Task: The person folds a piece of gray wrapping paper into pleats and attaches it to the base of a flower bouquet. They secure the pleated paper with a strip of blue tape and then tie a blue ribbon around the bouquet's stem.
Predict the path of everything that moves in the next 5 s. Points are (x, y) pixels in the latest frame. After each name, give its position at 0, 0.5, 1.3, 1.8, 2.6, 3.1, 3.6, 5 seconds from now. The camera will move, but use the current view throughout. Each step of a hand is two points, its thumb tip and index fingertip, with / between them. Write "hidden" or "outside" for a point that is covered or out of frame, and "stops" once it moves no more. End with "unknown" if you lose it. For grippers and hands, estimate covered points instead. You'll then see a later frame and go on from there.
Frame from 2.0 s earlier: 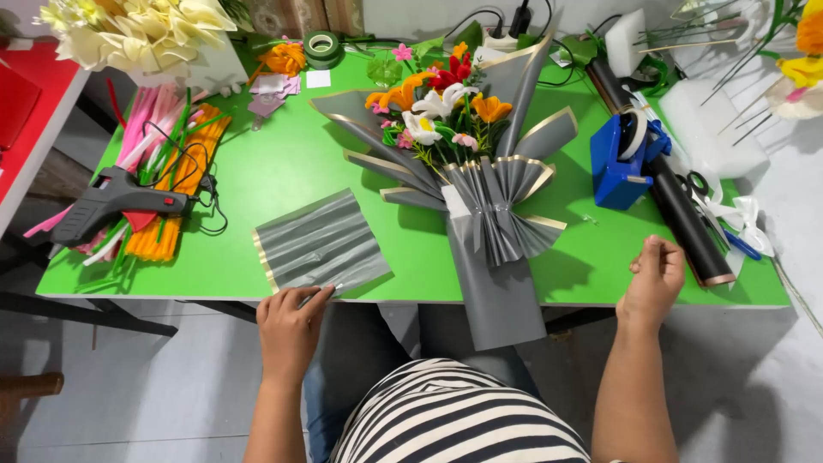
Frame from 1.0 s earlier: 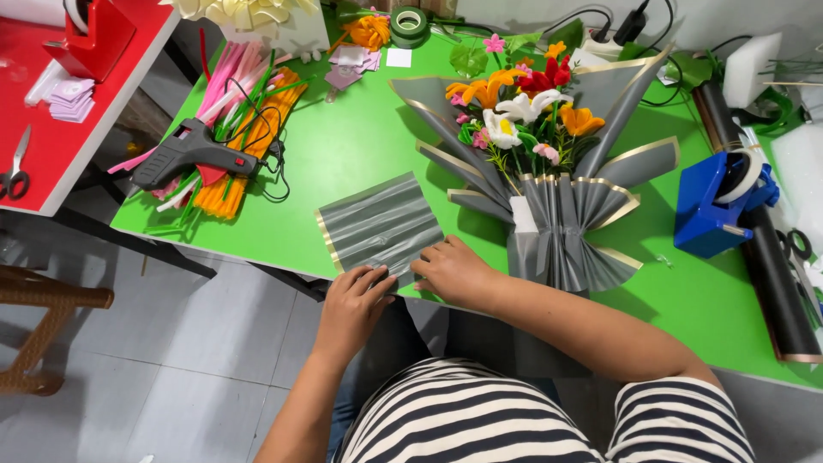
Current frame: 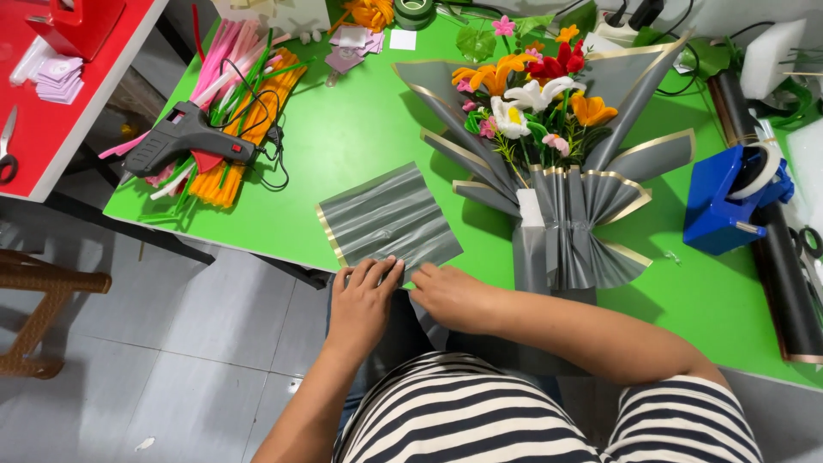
left hand: (396, 286)/(402, 267) (378, 290)/(383, 283) (374, 285)/(377, 264) (386, 287)/(387, 264) (386, 289)/(384, 268) (388, 283)/(385, 268) (386, 278)/(384, 272) (383, 281)/(379, 272)
right hand: (424, 296)/(425, 298) (472, 278)/(472, 282) (775, 336)/(771, 290) unknown

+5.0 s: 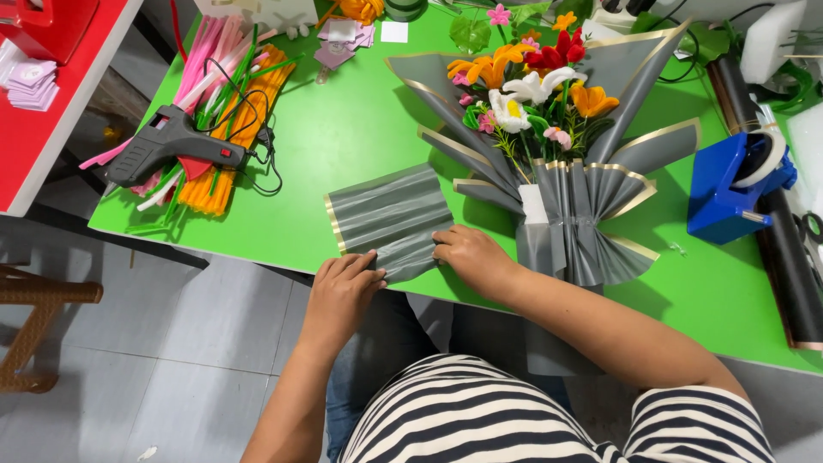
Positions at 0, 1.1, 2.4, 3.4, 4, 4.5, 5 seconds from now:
gray pleated paper sheet with gold edge: (391, 225) (394, 227) (389, 226) (390, 232) (391, 237) (391, 238) (393, 245)
left hand: (385, 284)/(381, 275) (379, 279)/(380, 277) (385, 274)/(384, 270) (371, 277)/(375, 267) (372, 279)/(378, 263) (372, 276)/(374, 268) (365, 274)/(376, 268)

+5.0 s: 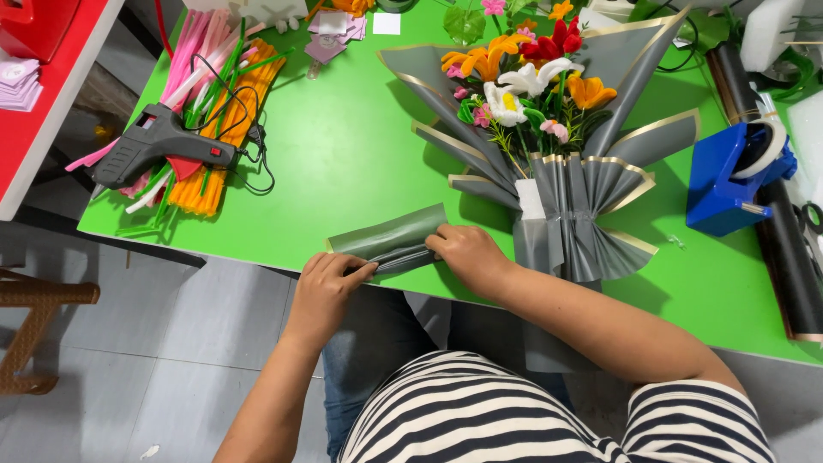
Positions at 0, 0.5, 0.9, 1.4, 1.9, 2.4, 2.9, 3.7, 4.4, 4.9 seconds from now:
gray pleated paper sheet with gold edge: (390, 243) (394, 243) (395, 254) (394, 256) (395, 256) (395, 260) (426, 301) (641, 293) (702, 182) (724, 151)
left hand: (362, 273)/(373, 267) (370, 273)/(368, 263) (366, 272)/(369, 267) (362, 273)/(369, 266) (370, 272)/(364, 269) (365, 274)/(360, 272) (400, 332)/(400, 299) (617, 313)/(661, 265) (671, 214)/(712, 163) (685, 198)/(708, 136)
right hand: (436, 253)/(434, 247) (433, 253)/(436, 247) (435, 252)/(436, 249) (436, 246)/(430, 244) (429, 242)/(430, 245) (436, 245)/(437, 250) (464, 268)/(471, 273) (732, 246)/(708, 238) (800, 132)/(786, 140) (733, 170)/(721, 178)

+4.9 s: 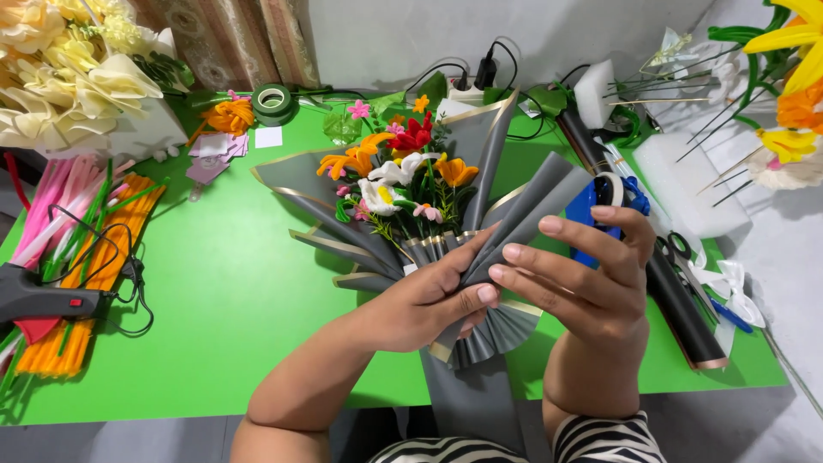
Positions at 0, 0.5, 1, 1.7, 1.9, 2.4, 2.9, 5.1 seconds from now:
gray pleated paper sheet with gold edge: (504, 242) (486, 232) (487, 239) (497, 240) (496, 242) (485, 228) (488, 243) (375, 309)
left hand: (486, 290)/(503, 222) (477, 280)/(487, 207) (474, 290)/(487, 213) (476, 293)/(488, 220) (468, 289)/(480, 217) (459, 275)/(459, 200) (470, 293)/(477, 216) (365, 322)/(380, 329)
right hand: (507, 264)/(500, 272) (486, 264)/(488, 265) (492, 260)/(495, 254) (602, 203)/(604, 207) (677, 230)/(715, 232) (480, 272)/(487, 244) (493, 263)/(477, 264) (729, 229)/(726, 201)

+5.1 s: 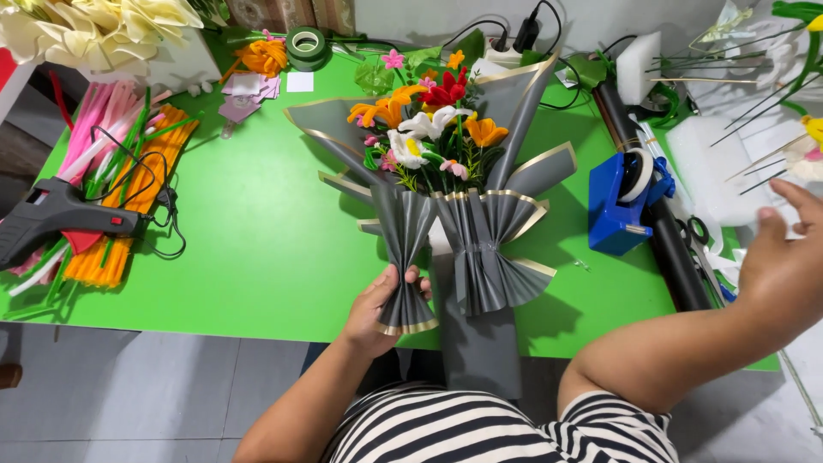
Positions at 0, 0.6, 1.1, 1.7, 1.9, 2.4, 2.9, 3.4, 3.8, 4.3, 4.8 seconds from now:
gray pleated paper sheet with gold edge: (405, 257) (437, 330) (389, 379) (421, 267) (425, 245) (433, 240) (441, 238) (442, 236) (441, 237) (441, 245) (443, 255)
left hand: (393, 268)/(408, 277) (412, 352)/(432, 294) (385, 329)/(415, 298) (430, 286)/(431, 271) (421, 263)/(423, 249) (431, 260)/(405, 233) (431, 251)/(440, 236) (416, 249)/(437, 242) (431, 254)/(432, 256) (433, 263)/(430, 256) (438, 260)/(435, 251)
right hand: (771, 212)/(773, 183) (439, 397)/(419, 374) (417, 384)/(403, 362) (435, 291)/(434, 289) (433, 276)/(429, 272) (437, 263)/(435, 253) (443, 262)/(442, 247) (442, 258)/(444, 241) (445, 266)/(443, 241) (447, 267)/(444, 238) (451, 253)/(451, 232)

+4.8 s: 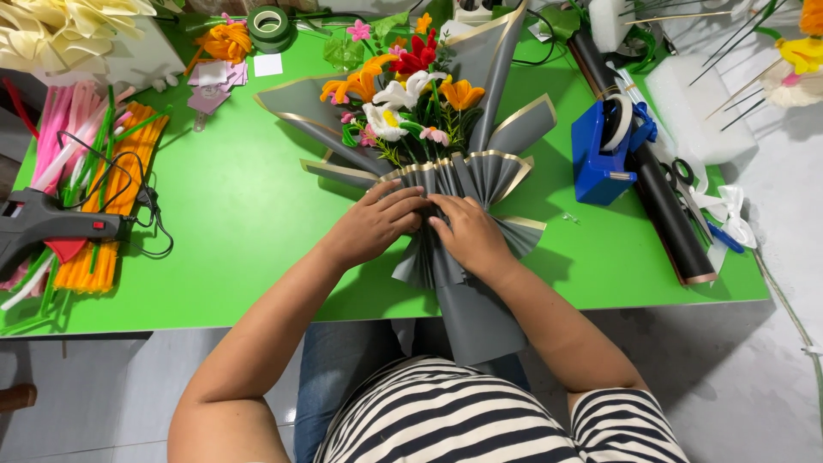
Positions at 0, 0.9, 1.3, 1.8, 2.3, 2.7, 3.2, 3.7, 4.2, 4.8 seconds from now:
gray pleated paper sheet with gold edge: (426, 221) (432, 223) (436, 224) (437, 225) (439, 226) (443, 222) (448, 209) (445, 217) (443, 208) (444, 194)
left hand: (421, 226)/(417, 218) (427, 219)/(427, 216) (433, 219)/(427, 218) (435, 221)/(429, 219) (439, 215)/(432, 213) (439, 223)/(431, 218) (443, 220)/(433, 216) (446, 216)/(455, 207) (436, 215)/(462, 210) (443, 222)/(469, 204)
right hand: (434, 219)/(431, 198) (439, 219)/(435, 213) (450, 215)/(440, 197) (443, 210)/(445, 207) (453, 221)/(449, 203) (456, 215)/(456, 195) (416, 281)/(407, 238) (446, 261)/(434, 250) (456, 251)/(438, 242) (458, 260)/(443, 251)

